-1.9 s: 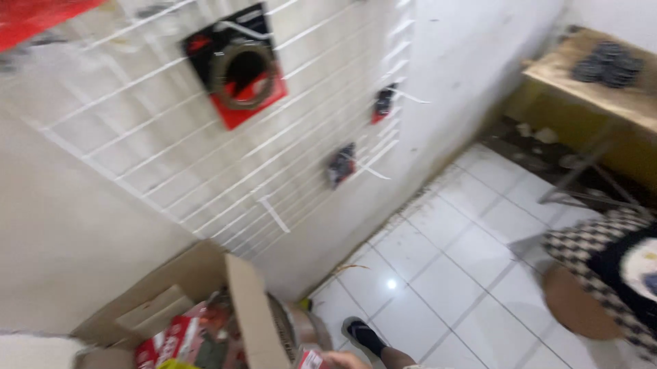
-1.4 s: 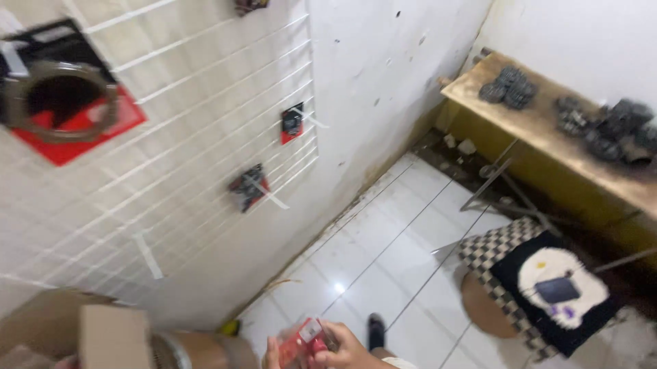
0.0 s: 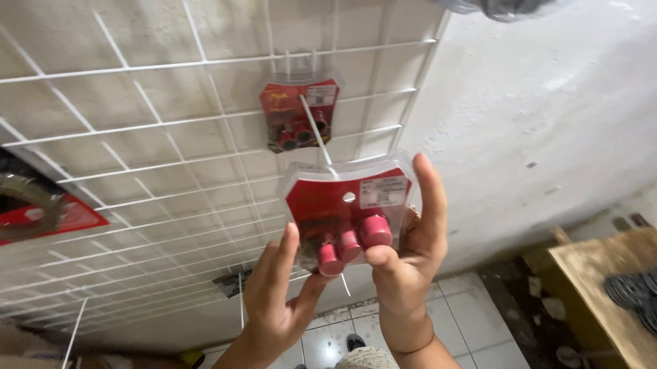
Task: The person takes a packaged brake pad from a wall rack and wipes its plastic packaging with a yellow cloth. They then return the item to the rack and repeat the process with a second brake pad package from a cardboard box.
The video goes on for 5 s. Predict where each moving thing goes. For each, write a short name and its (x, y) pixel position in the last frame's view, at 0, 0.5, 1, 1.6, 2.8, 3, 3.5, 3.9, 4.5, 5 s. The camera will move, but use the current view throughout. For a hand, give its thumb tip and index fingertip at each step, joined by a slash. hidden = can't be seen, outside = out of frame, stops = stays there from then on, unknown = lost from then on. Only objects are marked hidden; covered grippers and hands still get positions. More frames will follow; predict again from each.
red blister pack of pink rollers: (347, 217) (325, 214) (328, 165) (324, 98) hidden hidden hidden hidden hidden hidden
left hand: (330, 273)/(291, 225) (315, 264)/(274, 229) (323, 221)/(283, 167) (324, 167)/(284, 115) outside outside outside outside outside outside
right hand: (370, 258)/(422, 164) (354, 248)/(393, 155) (347, 175)/(385, 114) (333, 117)/(372, 77) outside outside outside outside outside outside

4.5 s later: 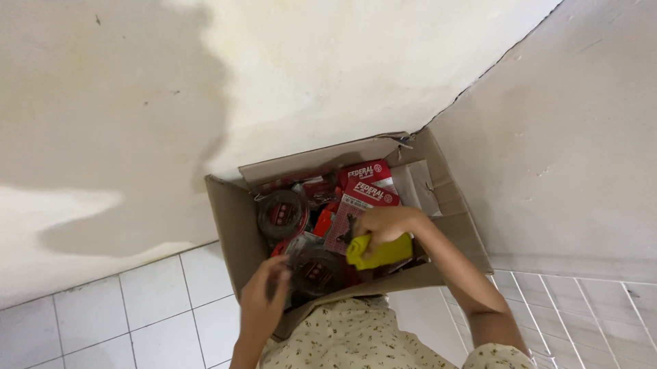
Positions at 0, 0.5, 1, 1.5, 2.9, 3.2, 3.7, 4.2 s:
red blister pack of pink rollers: hidden (298, 243) (302, 262) (302, 255) (296, 260) (291, 253) (296, 253) (293, 242)
yellow cloth: (380, 249) (351, 233) (308, 229) (307, 252) (322, 246) (322, 243) (316, 255) (328, 239)
left hand: (286, 273)/(284, 258) (293, 259)/(286, 232) (279, 252)/(290, 227) (272, 255)/(305, 255) (268, 254)/(296, 234) (261, 253)/(288, 241) (266, 245)/(294, 237) (258, 242)/(286, 237)
right hand: (369, 259)/(364, 247) (341, 223)/(328, 207) (303, 248)/(311, 214) (307, 251)/(306, 235) (318, 246)/(318, 229) (317, 247)/(317, 229) (309, 261)/(310, 241) (320, 249)/(319, 231)

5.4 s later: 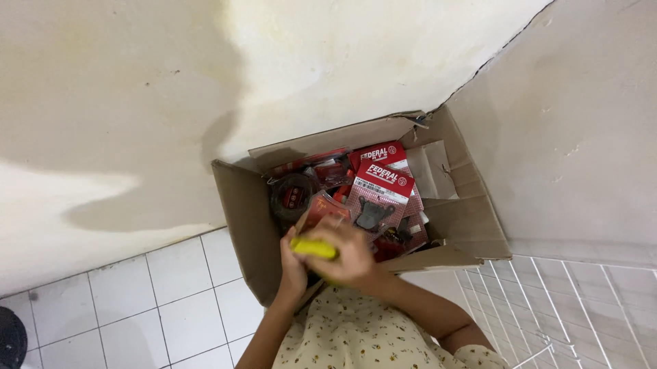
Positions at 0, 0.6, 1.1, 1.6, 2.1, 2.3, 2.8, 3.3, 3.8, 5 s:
red blister pack of pink rollers: (320, 220) (318, 227) (310, 237) (311, 244) (304, 241) (293, 233) (303, 226) (305, 229) (310, 216) (296, 228)
yellow cloth: (314, 248) (310, 258) (318, 245) (322, 211) (322, 214) (323, 231) (325, 252) (319, 243) (304, 244) (321, 261)
left hand: (288, 229)/(311, 223) (286, 229)/(308, 211) (285, 235)/(309, 219) (286, 233)/(312, 225) (276, 234)/(299, 214) (262, 232)/(286, 212) (276, 228)/(300, 213) (280, 231)/(303, 216) (280, 227)/(298, 212) (266, 233)/(290, 223)
right hand: (310, 246)/(310, 231) (309, 251)/(309, 236) (308, 247)/(309, 233) (312, 213)/(314, 200) (315, 211)/(319, 195) (317, 230)/(320, 215) (318, 251)/(317, 237) (315, 242)/(316, 226) (300, 238)/(305, 227) (317, 270)/(315, 249)

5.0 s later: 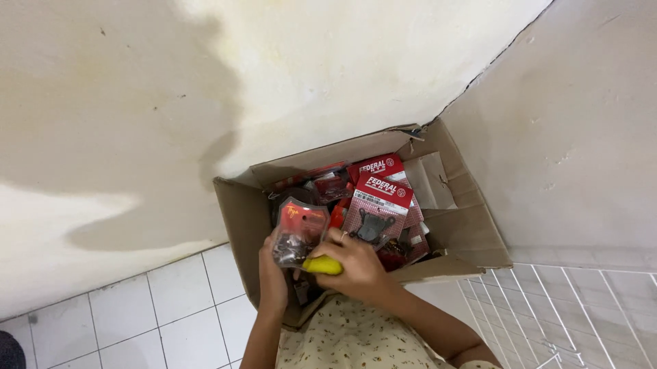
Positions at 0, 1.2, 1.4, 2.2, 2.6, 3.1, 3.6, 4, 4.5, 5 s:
red blister pack of pink rollers: (299, 235) (310, 258) (299, 253) (313, 246) (318, 252) (312, 257) (315, 258) (313, 254) (311, 257) (314, 229)
yellow cloth: (322, 265) (338, 268) (333, 257) (343, 224) (338, 236) (311, 245) (317, 256) (321, 254) (312, 260) (333, 254)
left hand: (270, 239)/(293, 230) (309, 264)/(302, 236) (300, 262)/(297, 239) (314, 245)/(305, 228) (291, 232)/(310, 226) (289, 233)/(310, 235) (288, 236)/(318, 232) (282, 238)/(311, 230) (280, 236)/(311, 233) (287, 231)/(306, 217)
right hand: (318, 275)/(316, 254) (321, 258)/(317, 243) (339, 245)/(335, 225) (342, 232)/(335, 208) (329, 235)/(318, 220) (312, 235)/(308, 225) (325, 251)/(313, 246) (328, 250)/(319, 241) (318, 258)/(306, 245) (315, 265)/(301, 242)

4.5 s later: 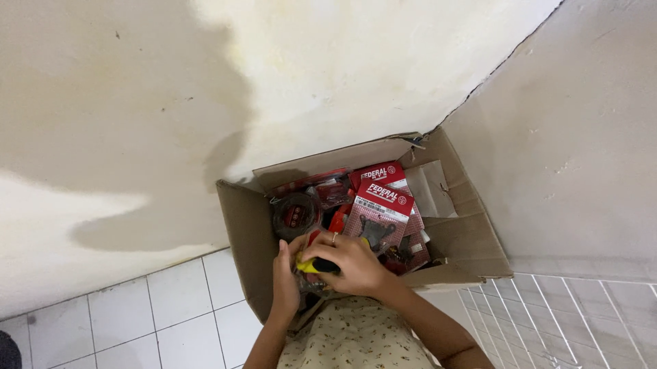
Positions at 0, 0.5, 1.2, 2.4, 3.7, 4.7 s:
red blister pack of pink rollers: (314, 262) (317, 235) (305, 232) (312, 228) (315, 253) (315, 253)
yellow cloth: (315, 265) (337, 260) (337, 249) (313, 260) (316, 235) (332, 257)
left hand: (283, 242)/(314, 239) (291, 237)/(310, 223) (284, 235)/(292, 226) (292, 236)/(300, 230) (339, 264)/(294, 226) (303, 262)/(310, 216)
right hand: (321, 264)/(310, 251) (318, 271)/(304, 248) (319, 274)/(318, 279) (321, 257)/(319, 242) (318, 236)/(313, 221) (324, 234)/(327, 225)

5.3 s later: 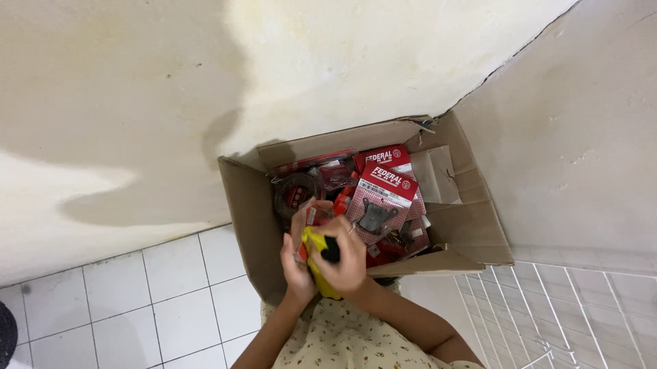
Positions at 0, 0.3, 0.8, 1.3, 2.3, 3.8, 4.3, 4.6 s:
red blister pack of pink rollers: (309, 238) (314, 234) (299, 245) (305, 244) (323, 253) (300, 228) (287, 223) (283, 234)
yellow cloth: (321, 260) (300, 265) (317, 286) (341, 258) (342, 239) (327, 225) (319, 246) (331, 230)
left hand: (284, 234)/(312, 205) (272, 233)/(311, 206) (255, 240)/(300, 210) (267, 240)/(306, 212) (301, 233)/(321, 229) (275, 205)/(307, 212) (254, 207)/(299, 197) (239, 213)/(292, 196)
right hand: (309, 247)/(314, 235) (293, 268)/(300, 253) (307, 290)/(313, 281) (336, 232)/(345, 226) (324, 219)/(334, 218) (318, 245)/(303, 249) (305, 274)/(292, 264) (329, 252)/(320, 253)

